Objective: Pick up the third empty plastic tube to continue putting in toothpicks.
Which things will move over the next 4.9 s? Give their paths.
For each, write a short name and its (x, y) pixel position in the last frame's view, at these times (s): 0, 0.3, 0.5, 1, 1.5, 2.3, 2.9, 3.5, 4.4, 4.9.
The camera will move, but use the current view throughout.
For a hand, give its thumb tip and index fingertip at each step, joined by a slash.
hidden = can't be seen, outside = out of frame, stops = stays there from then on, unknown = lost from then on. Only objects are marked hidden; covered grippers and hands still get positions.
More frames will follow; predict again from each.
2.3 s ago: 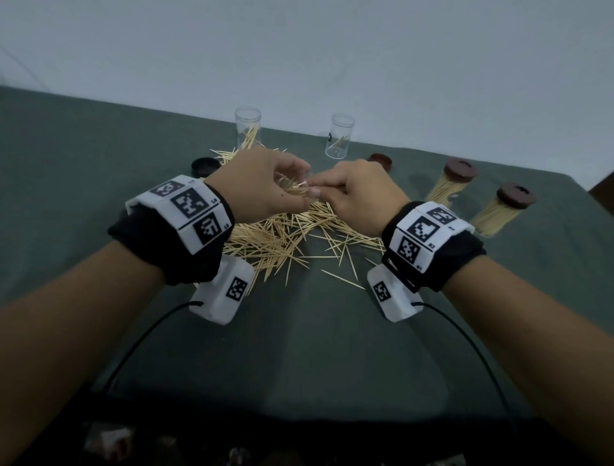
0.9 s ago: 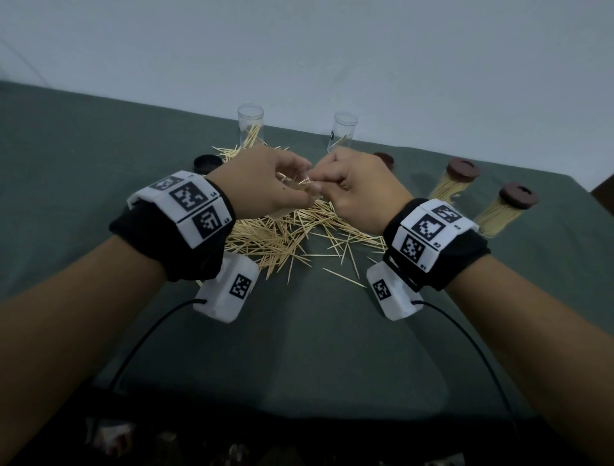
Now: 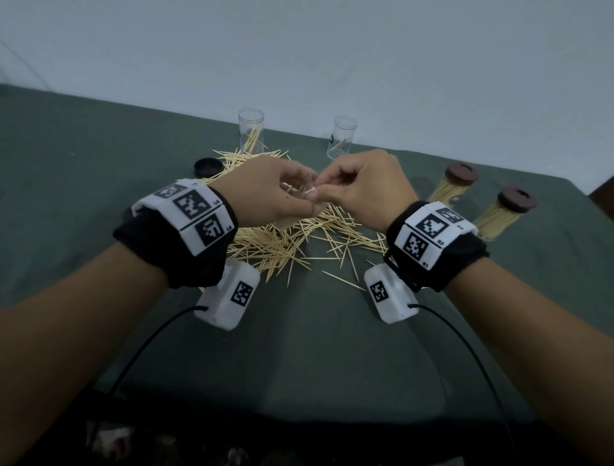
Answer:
clear plastic tube: (296, 191) (293, 190) (295, 190) (299, 188) (289, 182) (272, 160) (262, 151) (260, 151) (240, 149) (242, 151)
bunch of toothpicks: (303, 190) (305, 189) (305, 190) (308, 186) (297, 186) (280, 166) (269, 155) (270, 154) (250, 154) (250, 155)
bunch of toothpicks: hidden hidden hidden hidden hidden hidden hidden hidden (264, 206) (280, 198)
left hand: (325, 210)/(325, 187) (316, 202)/(312, 171) (325, 208)/(324, 185) (319, 206)/(319, 174) (308, 204)/(313, 162) (286, 181)/(287, 138) (271, 167)/(267, 129) (273, 167)/(267, 127) (255, 169)/(247, 128) (258, 168)/(249, 129)
right hand: (305, 194)/(315, 189) (319, 188)/(309, 182) (314, 187)/(308, 180) (322, 171)/(311, 170) (348, 181)/(309, 182) (325, 169)/(306, 159) (260, 210)/(270, 195) (250, 253)/(255, 203) (274, 218)/(254, 193) (277, 212)/(272, 188)

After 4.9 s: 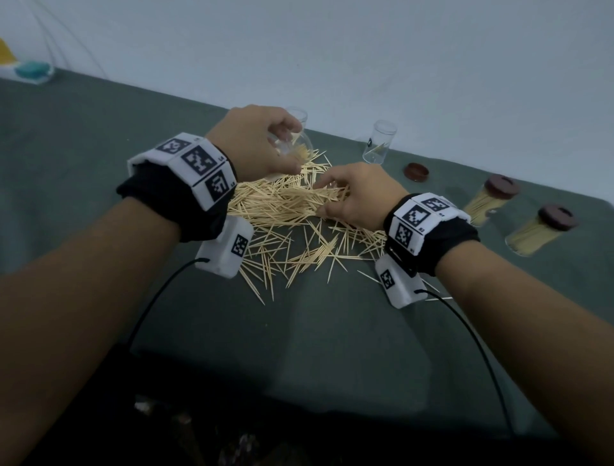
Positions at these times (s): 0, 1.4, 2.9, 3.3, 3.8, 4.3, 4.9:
clear plastic tube: (292, 148) (333, 179) (336, 185) (334, 189) (334, 188) (337, 187) (338, 186)
bunch of toothpicks: (321, 196) (363, 180) (358, 186) (360, 185) (363, 181) (361, 184) (352, 185)
left hand: (307, 166)/(300, 128) (351, 199)/(350, 167) (356, 204)/(354, 174) (350, 207)/(346, 176) (347, 207)/(344, 177) (359, 205)/(351, 176) (360, 203)/(352, 172)
right hand: (318, 209)/(314, 186) (356, 186)/(348, 174) (353, 188)/(350, 173) (353, 190)/(353, 179) (353, 181)/(354, 170) (357, 184)/(353, 175) (360, 182)/(352, 176)

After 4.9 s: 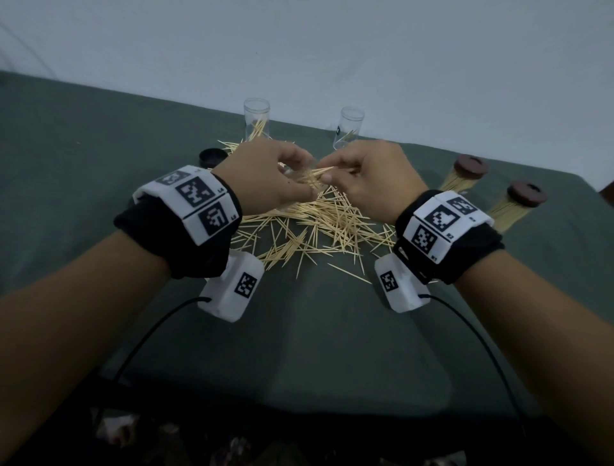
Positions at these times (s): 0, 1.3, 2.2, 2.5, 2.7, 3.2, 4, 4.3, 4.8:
clear plastic tube: (300, 177) (302, 182) (307, 183) (306, 183) (307, 183) (303, 169) (310, 169) (303, 161) (304, 163)
left hand: (323, 193)/(315, 161) (325, 203)/(320, 174) (323, 203)/(324, 165) (321, 202)/(321, 163) (324, 201)/(322, 164) (320, 194)/(318, 151) (327, 191)/(326, 148) (315, 183)/(310, 142) (314, 184)/(308, 142)
right hand: (323, 171)/(315, 165) (325, 180)/(316, 169) (329, 179)/(326, 176) (330, 181)/(320, 184) (323, 172)/(324, 173) (354, 170)/(317, 157) (354, 191)/(315, 163) (332, 231)/(339, 170) (360, 229)/(335, 195)

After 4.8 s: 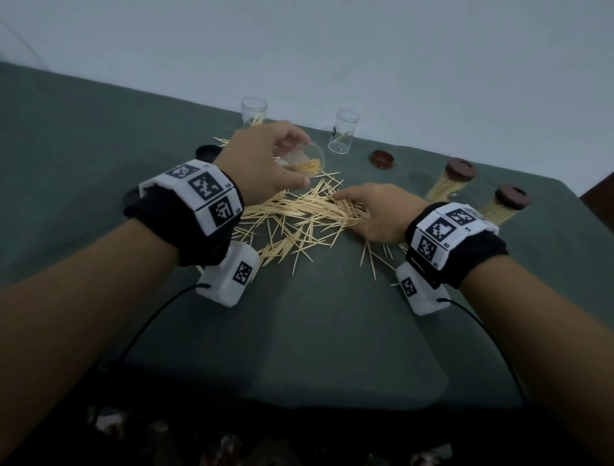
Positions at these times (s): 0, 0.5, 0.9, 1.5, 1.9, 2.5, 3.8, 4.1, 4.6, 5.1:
clear plastic tube: (302, 161) (290, 155) (308, 162) (313, 176) (313, 178) (308, 173) (291, 176) (276, 170) (291, 183) (300, 175)
bunch of toothpicks: (308, 167) (295, 160) (313, 167) (319, 181) (319, 184) (313, 178) (295, 181) hidden hidden hidden
bunch of toothpicks: hidden hidden hidden (351, 221) (349, 217) (327, 211) (341, 192) (331, 184) (325, 184) (316, 182)
left hand: (311, 183)/(306, 142) (298, 174)/(291, 139) (315, 180)/(312, 141) (320, 195)/(317, 156) (321, 199)/(318, 160) (316, 192)/(312, 153) (299, 193)/(303, 153) (284, 187)/(293, 149) (303, 198)/(311, 161) (319, 195)/(316, 156)
right hand: (355, 228)/(331, 194) (303, 176)/(305, 171) (325, 192)/(334, 191) (349, 254)/(345, 210) (354, 238)/(346, 200) (339, 225)/(331, 199) (357, 199)/(348, 187) (351, 190)/(339, 180) (337, 191)/(324, 180) (326, 188)/(314, 173)

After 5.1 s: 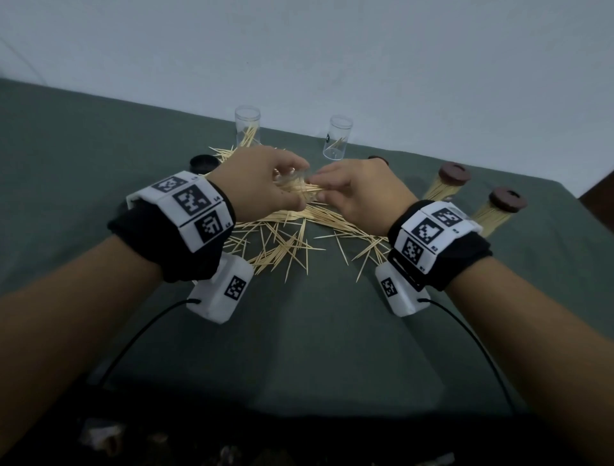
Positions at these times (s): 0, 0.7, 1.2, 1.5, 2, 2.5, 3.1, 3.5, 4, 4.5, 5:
clear plastic tube: (291, 183) (293, 184) (293, 187) (296, 186) (296, 185) (294, 182) (297, 186) (295, 184) (293, 173) (296, 168) (307, 184)
bunch of toothpicks: (307, 189) (313, 187) (315, 191) (312, 191) (311, 192) (306, 187) (308, 185) (306, 181) (300, 172) (303, 172) (315, 187)
left hand: (310, 202)/(307, 163) (313, 202)/(309, 166) (314, 207)/(315, 172) (315, 205)/(311, 170) (316, 205)/(312, 168) (314, 202)/(310, 166) (317, 204)/(317, 172) (316, 196)/(313, 159) (312, 194)/(309, 154) (311, 188)/(307, 146) (319, 204)/(327, 161)
right hand: (317, 195)/(305, 181) (319, 192)/(306, 175) (315, 192)/(305, 178) (324, 191)/(306, 175) (322, 188)/(309, 178) (330, 185)/(306, 176) (324, 179)/(307, 164) (330, 156)/(314, 148) (352, 174)/(314, 175) (345, 175)/(310, 157) (330, 205)/(305, 180)

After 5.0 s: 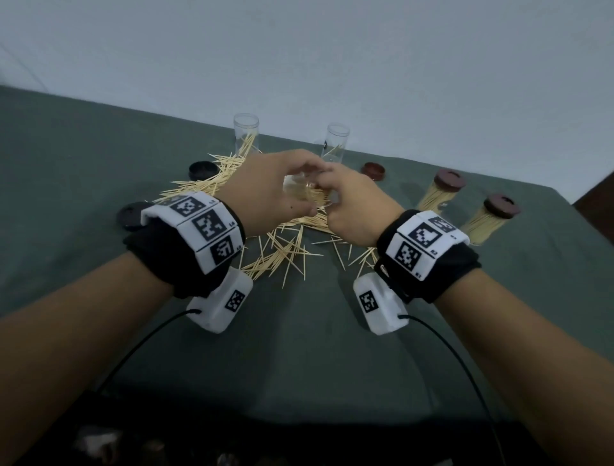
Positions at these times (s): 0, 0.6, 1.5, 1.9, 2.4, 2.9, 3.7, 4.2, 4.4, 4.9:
clear plastic tube: (305, 190) (312, 188) (305, 178) (299, 179) (277, 164) (283, 169) (290, 180) (290, 186) stops
bunch of toothpicks: (313, 194) (316, 193) (310, 182) (303, 183) (281, 168) (287, 174) (293, 185) (294, 190) stops
left hand: (317, 211)/(325, 168) (318, 212)/(318, 169) (313, 200)/(311, 155) (305, 201)/(304, 158) (286, 187)/(279, 145) (289, 190)/(286, 148) (296, 200)/(295, 161) (297, 207)/(296, 167) stops
right hand: (328, 211)/(303, 186) (377, 260)/(383, 217) (362, 215)/(364, 197) (324, 215)/(312, 212) (273, 264)/(262, 253) (308, 229)/(321, 216) (329, 261)/(313, 209) (349, 251)/(326, 199) (361, 243)/(319, 180) (334, 247)/(328, 221)

